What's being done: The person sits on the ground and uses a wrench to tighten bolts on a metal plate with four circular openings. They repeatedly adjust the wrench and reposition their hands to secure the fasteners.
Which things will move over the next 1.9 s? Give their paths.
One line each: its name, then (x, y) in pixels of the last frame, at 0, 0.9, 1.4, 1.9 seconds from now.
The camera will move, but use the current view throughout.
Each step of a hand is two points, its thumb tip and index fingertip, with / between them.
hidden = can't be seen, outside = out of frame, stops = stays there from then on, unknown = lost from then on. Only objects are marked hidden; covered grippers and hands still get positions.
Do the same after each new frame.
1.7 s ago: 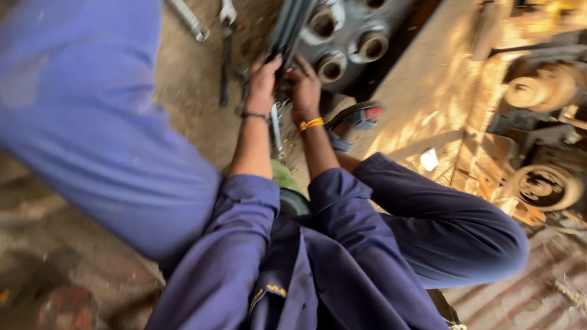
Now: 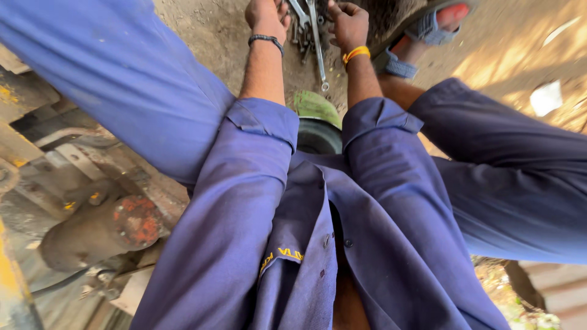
left hand: outside (287, 15)/(279, 9) outside outside
right hand: outside (312, 43)/(328, 43) outside/(324, 11) (321, 10)/(323, 22)

